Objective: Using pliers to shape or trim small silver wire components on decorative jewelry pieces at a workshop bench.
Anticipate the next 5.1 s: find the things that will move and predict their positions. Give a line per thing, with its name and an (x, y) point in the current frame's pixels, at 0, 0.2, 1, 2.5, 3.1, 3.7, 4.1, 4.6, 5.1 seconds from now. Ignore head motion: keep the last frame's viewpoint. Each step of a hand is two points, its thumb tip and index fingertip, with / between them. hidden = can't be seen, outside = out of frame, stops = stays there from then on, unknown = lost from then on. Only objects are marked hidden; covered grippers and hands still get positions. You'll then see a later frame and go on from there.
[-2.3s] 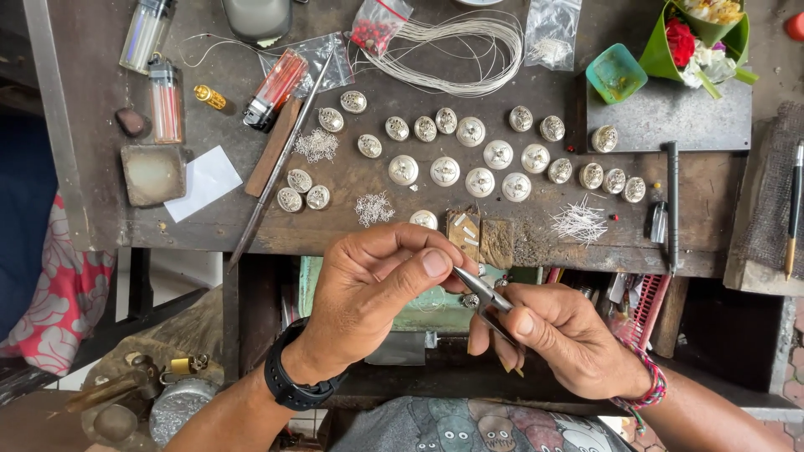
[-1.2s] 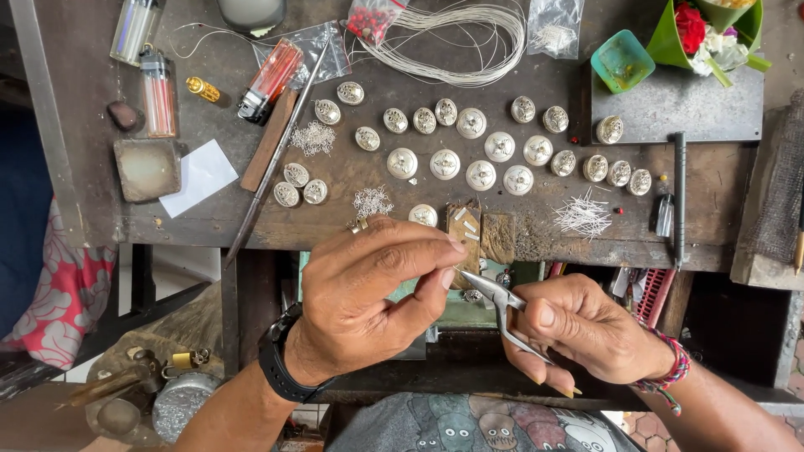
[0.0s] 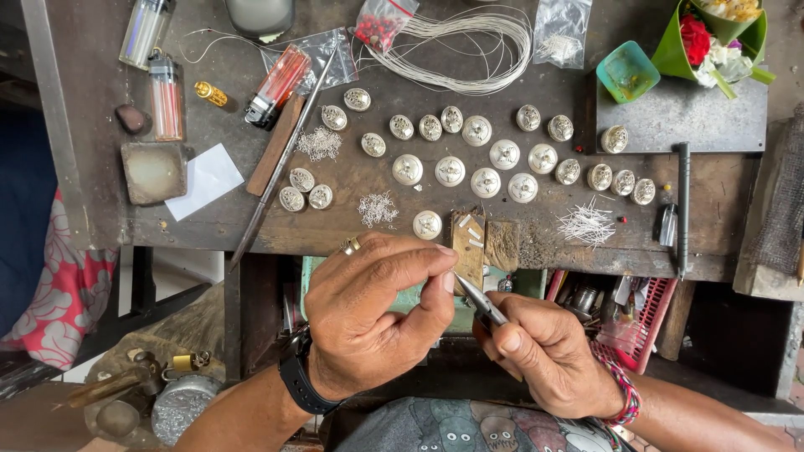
steel needle-nose pliers: (489, 309) (490, 308) (485, 302) (494, 290) (491, 289) (495, 287) (493, 288) (508, 294) (508, 299)
left hand: (443, 264)/(448, 259) (442, 270)/(449, 257) (436, 261)/(444, 270) (444, 257)/(459, 259) (438, 256)/(453, 250) (450, 257)/(454, 259) (448, 256)/(454, 258) (473, 270)/(476, 250) (472, 271)/(473, 255)
right hand: (506, 335)/(505, 364) (509, 332)/(511, 362) (504, 324)/(496, 358) (506, 314)/(510, 308) (505, 312)/(512, 310) (507, 310)/(514, 308) (508, 312)/(512, 309) (531, 314)/(538, 326) (528, 319)/(536, 328)

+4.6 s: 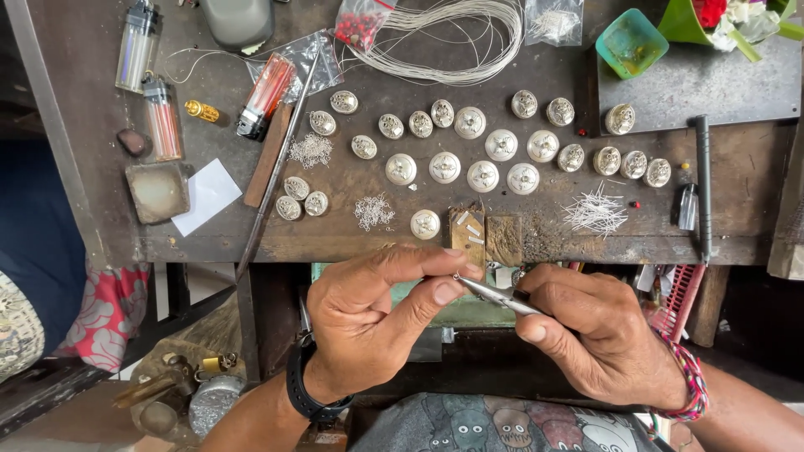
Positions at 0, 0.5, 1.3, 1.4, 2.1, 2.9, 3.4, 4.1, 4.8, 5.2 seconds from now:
steel needle-nose pliers: (505, 300) (505, 304) (496, 297) (494, 294) (498, 292) (496, 293) (511, 283) (721, 234) (689, 217) (634, 235)
left hand: (458, 282)/(458, 262) (458, 283)/(456, 266) (449, 283)/(444, 261) (445, 282)/(438, 259) (446, 280)/(422, 252) (443, 274)/(414, 246) (394, 245)/(369, 226) (374, 216)/(378, 210) (553, 324)/(546, 315) (546, 311)/(536, 306)
right hand: (527, 322)/(539, 331) (524, 327)/(538, 333) (510, 323)/(522, 320) (504, 321)/(516, 314) (509, 317)/(521, 310) (511, 316)/(525, 327) (529, 322)/(527, 324) (729, 287)/(685, 316) (712, 253)/(778, 270) (670, 278)/(714, 270)

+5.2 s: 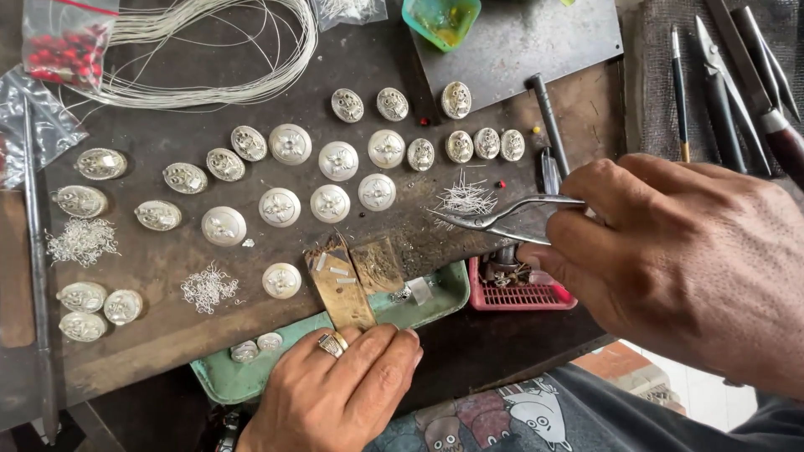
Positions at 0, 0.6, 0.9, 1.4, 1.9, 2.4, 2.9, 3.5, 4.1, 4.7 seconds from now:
steel needle-nose pliers: (492, 222) (488, 223) (492, 221) (387, 344) (368, 355) (375, 357) (360, 413) (364, 409) (363, 392) (357, 385)
tiny silver wire piece: hidden hidden (427, 209) (317, 335) (281, 374) (293, 378) (289, 414) (285, 412) (284, 410) (282, 404)
left hand: (422, 344)/(410, 344) (414, 346)/(408, 345) (419, 365)/(406, 360) (303, 417)/(282, 357) (239, 424)/(241, 385) (254, 436)/(277, 404) outside/(256, 438) outside/(262, 443) outside outside/(249, 437)
right hand: (535, 264)/(572, 240) (525, 257)/(568, 245) (530, 257)/(577, 253) (430, 390)/(431, 345) (399, 401)/(407, 351) (396, 397)/(416, 351) outside/(428, 437) (390, 436)/(433, 431) (377, 440)/(397, 395) (374, 432)/(397, 390)

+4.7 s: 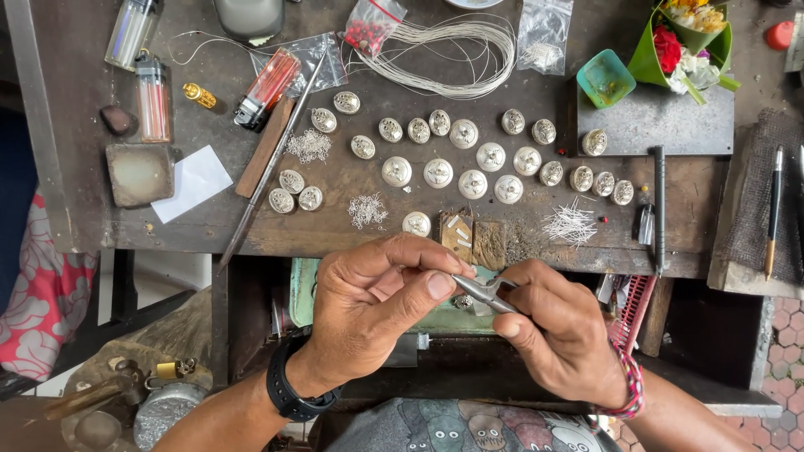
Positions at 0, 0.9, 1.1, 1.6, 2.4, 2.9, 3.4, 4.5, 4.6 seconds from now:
steel needle-nose pliers: (490, 298) (498, 304) (499, 306) (503, 311) (491, 300) (502, 311) (495, 299) (507, 300) (513, 303)
tiny silver wire piece: (454, 276) (458, 281) (459, 285) (463, 291) (455, 278) (463, 292) (459, 275) (459, 282) (465, 289)
left hand: (448, 281)/(453, 271) (454, 286)/(459, 276) (455, 288)/(460, 278) (457, 295)/(459, 283) (453, 295)/(452, 278) (459, 298)/(462, 287) (455, 286)/(465, 266) (457, 279)/(460, 275) (463, 285)/(465, 280)
right hand: (505, 324)/(510, 319) (527, 321)/(528, 358) (529, 322)/(536, 360) (531, 328)/(538, 360) (498, 323)/(503, 311) (533, 328)/(540, 361) (503, 322)/(512, 311) (535, 324)/(541, 324) (542, 326)/(558, 328)

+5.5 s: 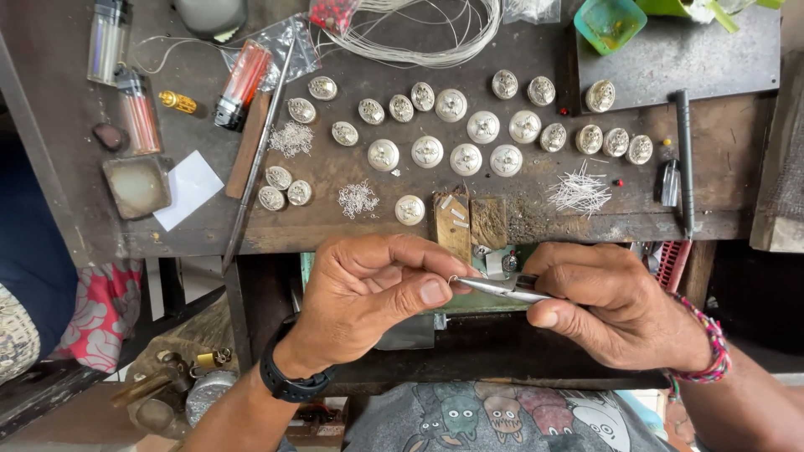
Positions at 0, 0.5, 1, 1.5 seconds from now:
steel needle-nose pliers: (510, 290) (492, 294) stops
tiny silver wire piece: (452, 279) (442, 276) (437, 271) (434, 273)
left hand: (445, 291)/(455, 270) (437, 287)/(444, 273) (425, 280)/(438, 266) (423, 273)/(440, 270)
right hand: (537, 313)/(546, 319) (514, 319)/(528, 324) (504, 319)/(525, 328) (503, 321)/(522, 328)

